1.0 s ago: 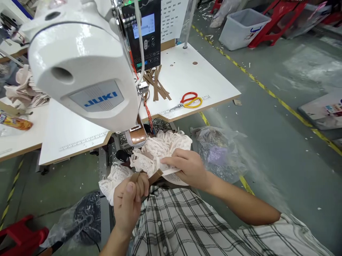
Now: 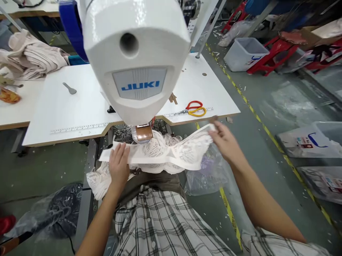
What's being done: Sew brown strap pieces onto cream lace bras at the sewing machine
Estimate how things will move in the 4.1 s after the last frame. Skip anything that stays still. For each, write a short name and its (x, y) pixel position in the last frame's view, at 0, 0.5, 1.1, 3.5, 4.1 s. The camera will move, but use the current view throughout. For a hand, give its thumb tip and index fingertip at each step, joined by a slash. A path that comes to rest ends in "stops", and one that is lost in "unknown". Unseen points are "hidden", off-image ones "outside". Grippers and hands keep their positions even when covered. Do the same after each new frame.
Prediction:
cream lace bra: (168, 154) (173, 148) (173, 148) (173, 148) hidden
cream lace bra: (99, 181) (123, 168) (123, 177) (185, 146) (171, 148)
left hand: (126, 158)/(130, 148) (94, 176)/(89, 174) (118, 180)/(117, 190) (164, 152)/(167, 144) (171, 148)/(178, 159)
right hand: (209, 130)/(211, 119) (148, 164)/(149, 145) (127, 195)/(140, 187) unknown

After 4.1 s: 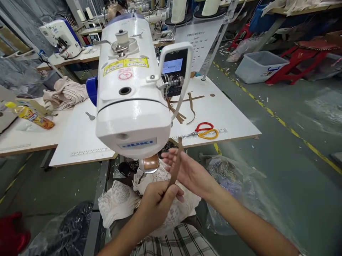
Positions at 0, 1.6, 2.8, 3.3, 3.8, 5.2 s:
cream lace bra: (168, 203) (157, 189) (161, 191) (165, 183) (166, 181) (163, 180)
left hand: (177, 184)/(186, 198) (149, 165)/(154, 161) (146, 164)/(150, 158) (150, 162)/(154, 160) (148, 166)/(151, 162) (145, 165)/(149, 159)

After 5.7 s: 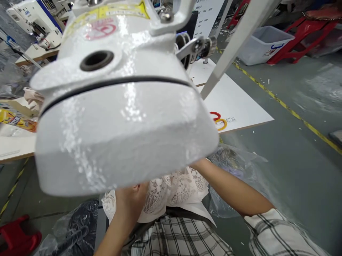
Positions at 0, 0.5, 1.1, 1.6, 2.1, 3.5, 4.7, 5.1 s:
cream lace bra: (168, 192) (173, 188) (174, 187) (174, 186) (175, 189) outside (168, 233) (170, 235)
brown strap piece: (199, 97) (199, 97) (199, 97) (199, 97) (199, 97) (199, 97) (172, 181) (173, 173)
left hand: (145, 172)/(148, 164) (147, 171)/(149, 162) (148, 169)/(148, 165) (144, 168)/(140, 161) (147, 170)/(142, 176) (138, 204)/(137, 190) (164, 205)/(164, 205) (166, 205)/(164, 207)

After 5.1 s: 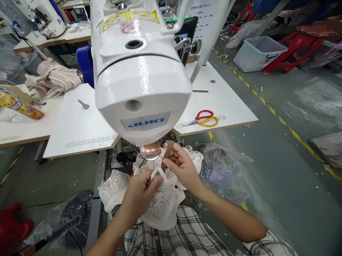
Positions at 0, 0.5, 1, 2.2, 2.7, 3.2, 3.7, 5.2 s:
cream lace bra: (161, 199) (158, 197) (165, 184) (160, 174) (162, 175) (162, 169) (161, 168) (167, 166)
brown strap piece: (167, 154) (170, 168) (166, 149) hidden hidden hidden hidden hidden
left hand: (160, 177)/(158, 181) (160, 175)/(152, 190) (156, 173)/(160, 161) (151, 154)/(155, 146) (151, 154)/(154, 146) (151, 154)/(155, 148) (148, 155)/(151, 149) (158, 158)/(159, 145)
right hand: (165, 159)/(164, 147) (169, 171)/(166, 171) (164, 146)/(163, 150) unknown

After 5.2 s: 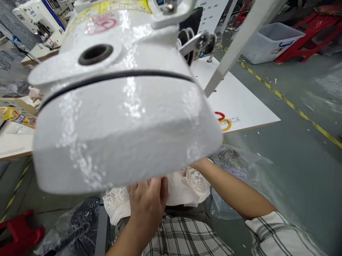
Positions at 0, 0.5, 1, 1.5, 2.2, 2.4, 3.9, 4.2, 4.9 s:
cream lace bra: (174, 191) (178, 191) (176, 187) (169, 186) (169, 184) (171, 185) outside outside outside
left hand: (162, 177)/(163, 162) (162, 179)/(164, 163) (161, 180)/(160, 166) (142, 167)/(146, 163) (138, 166)/(144, 162) (137, 165)/(145, 163) unknown

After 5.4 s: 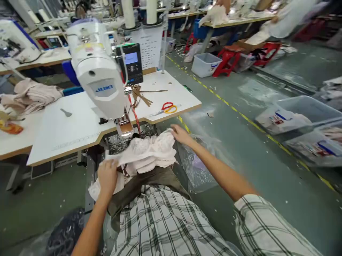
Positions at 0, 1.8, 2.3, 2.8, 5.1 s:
cream lace bra: (145, 151) (149, 123) (149, 123) (149, 123) hidden
cream lace bra: (97, 188) (147, 158) (146, 151) (148, 151) (136, 154)
brown strap piece: hidden (138, 94) (148, 102) (141, 127) hidden
left hand: (113, 168)/(116, 163) (139, 141)/(141, 149) (132, 134)/(136, 129) (141, 132)/(148, 136) (122, 127)/(126, 125)
right hand: (172, 127)/(171, 123) (137, 90)/(138, 92) (145, 104)/(144, 106) (141, 123)/(139, 128) unknown

